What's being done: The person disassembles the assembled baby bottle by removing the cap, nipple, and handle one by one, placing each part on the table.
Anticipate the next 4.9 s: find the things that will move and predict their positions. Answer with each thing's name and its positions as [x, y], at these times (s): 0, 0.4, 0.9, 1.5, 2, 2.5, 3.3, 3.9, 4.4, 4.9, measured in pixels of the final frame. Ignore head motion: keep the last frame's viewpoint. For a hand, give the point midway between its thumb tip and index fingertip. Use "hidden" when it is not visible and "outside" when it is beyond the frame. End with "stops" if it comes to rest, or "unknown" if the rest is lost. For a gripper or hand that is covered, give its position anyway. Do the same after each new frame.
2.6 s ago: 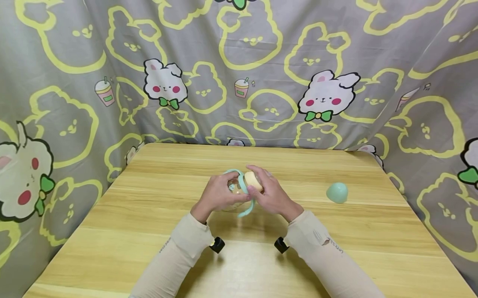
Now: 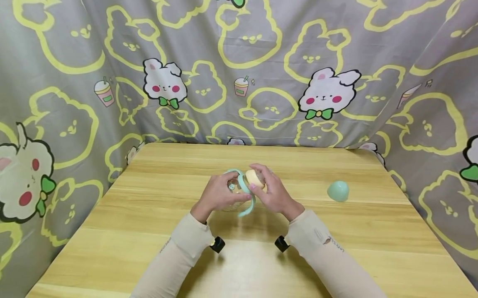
yellow nipple collar with straw: [255, 178] [257, 176] [258, 174] [262, 171] [265, 167] [269, 163] [273, 160] [277, 157] [279, 156] [281, 155]
right hand: [251, 175] [252, 174] [255, 172] [258, 168] [261, 165] [265, 161] [269, 158] [275, 155] [276, 154] [278, 153]

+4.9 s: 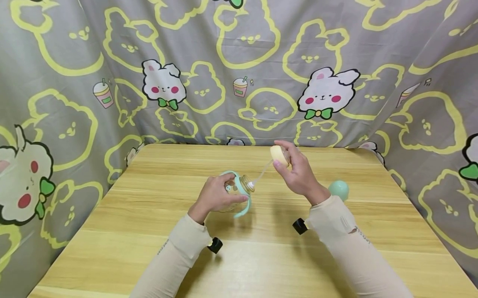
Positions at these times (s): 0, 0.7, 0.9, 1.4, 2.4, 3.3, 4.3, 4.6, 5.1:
yellow nipple collar with straw: [280, 155] [281, 154] [282, 154] [281, 157] [276, 166] [276, 172] [286, 174] [290, 174] [296, 176]
right hand: [277, 153] [279, 152] [279, 152] [279, 154] [271, 163] [271, 168] [280, 171] [284, 171] [291, 172]

